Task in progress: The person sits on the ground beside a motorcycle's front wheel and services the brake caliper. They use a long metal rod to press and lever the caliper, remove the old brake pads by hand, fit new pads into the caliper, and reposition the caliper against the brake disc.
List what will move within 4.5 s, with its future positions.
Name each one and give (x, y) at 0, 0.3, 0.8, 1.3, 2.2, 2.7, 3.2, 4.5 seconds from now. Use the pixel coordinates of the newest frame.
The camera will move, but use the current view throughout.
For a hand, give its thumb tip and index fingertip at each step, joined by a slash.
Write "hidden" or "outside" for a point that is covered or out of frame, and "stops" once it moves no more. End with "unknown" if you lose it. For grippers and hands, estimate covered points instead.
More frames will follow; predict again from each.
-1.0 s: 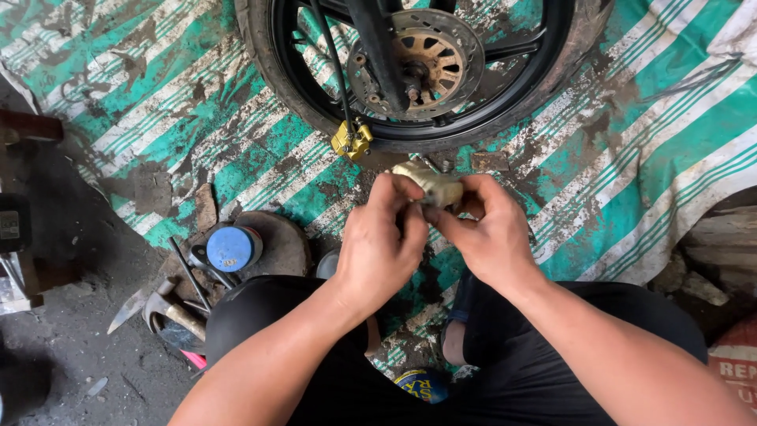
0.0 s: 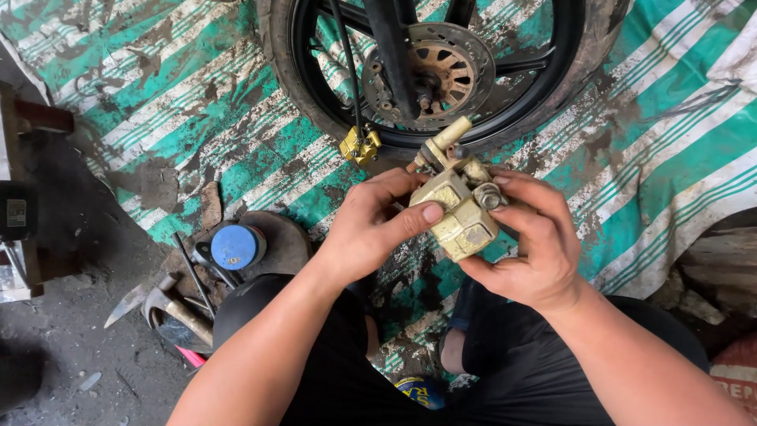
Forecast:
pale gold brake caliper: (455, 201) (455, 206) (455, 208) (460, 207) (464, 202) (466, 194) (481, 180) (463, 201)
small metal pin: hidden hidden hidden hidden hidden (405, 208) (422, 208) hidden
left hand: (436, 213)/(436, 194) (425, 227)/(446, 194) (420, 238)/(448, 195) (422, 241)/(444, 203) (432, 234)/(442, 201) (441, 221)/(437, 212) (438, 223)/(435, 211) (424, 182)/(421, 235)
right hand: (455, 244)/(498, 208) (457, 246)/(492, 218) (461, 248)/(495, 222) (465, 249)/(500, 215) (470, 252)/(509, 202) (478, 252)/(513, 189) (512, 231)/(521, 166) (513, 166)/(463, 197)

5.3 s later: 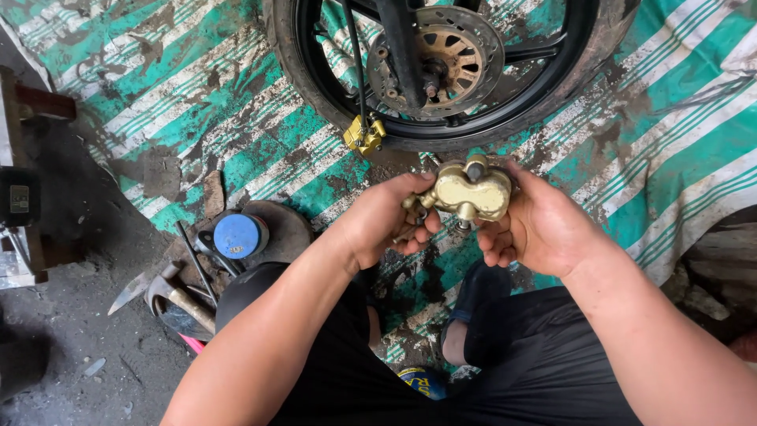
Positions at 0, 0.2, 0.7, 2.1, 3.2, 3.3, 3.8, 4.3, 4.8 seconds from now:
pale gold brake caliper: (467, 191) (465, 188) (470, 188) (215, 316) (244, 308) (244, 314) (244, 314) (249, 311) (246, 292)
small metal pin: (401, 235) (401, 231) (402, 230) hidden hidden hidden hidden (207, 291) hidden
left hand: (425, 173)/(434, 221) (422, 169)/(424, 217) (426, 179)/(427, 217) (221, 314)/(215, 320) (251, 308)/(229, 305) (224, 302)/(223, 309) (202, 313)/(204, 288) (255, 320)/(243, 312) (243, 297)/(219, 284)
right hand: (518, 158)/(477, 215) (517, 159)/(481, 221) (523, 151)/(479, 215) (476, 224)/(479, 206) (453, 234)/(461, 216) (454, 233)/(462, 215) (454, 234)/(463, 216) stops

